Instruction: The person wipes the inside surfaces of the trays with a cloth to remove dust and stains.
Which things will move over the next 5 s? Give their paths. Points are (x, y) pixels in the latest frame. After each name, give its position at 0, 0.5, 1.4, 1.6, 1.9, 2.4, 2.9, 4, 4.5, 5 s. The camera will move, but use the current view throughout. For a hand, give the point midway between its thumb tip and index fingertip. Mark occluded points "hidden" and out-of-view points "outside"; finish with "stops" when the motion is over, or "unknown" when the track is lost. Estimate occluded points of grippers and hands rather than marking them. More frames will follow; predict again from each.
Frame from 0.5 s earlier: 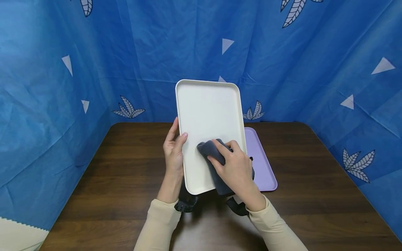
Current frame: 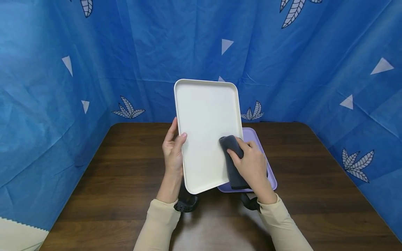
dark gray cloth: (237, 162) (237, 163) (215, 173) (206, 176) (204, 178) (214, 177) (234, 166) (227, 169) (211, 179) (208, 184)
right hand: (231, 145) (233, 146) (206, 156) (196, 160) (191, 164) (205, 161) (228, 151) (222, 154) (201, 163) (194, 170)

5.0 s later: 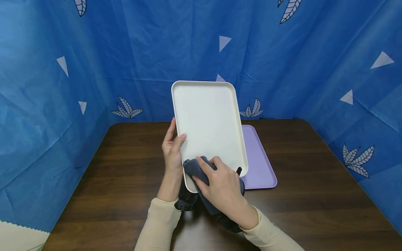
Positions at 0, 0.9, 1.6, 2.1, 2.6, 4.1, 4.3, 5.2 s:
white rectangular tray: (209, 132) (208, 132) (206, 132) (206, 132) (207, 132) (208, 132) (206, 132) (186, 135)
dark gray cloth: (207, 183) (239, 171) (237, 170) (228, 176) (215, 185) (229, 189) (238, 182) (276, 167)
left hand: (178, 125) (177, 124) (176, 125) (177, 124) (177, 125) (177, 125) (177, 125) (151, 124)
right hand: (193, 169) (231, 156) (234, 155) (221, 162) (203, 170) (219, 174) (230, 168) (271, 151)

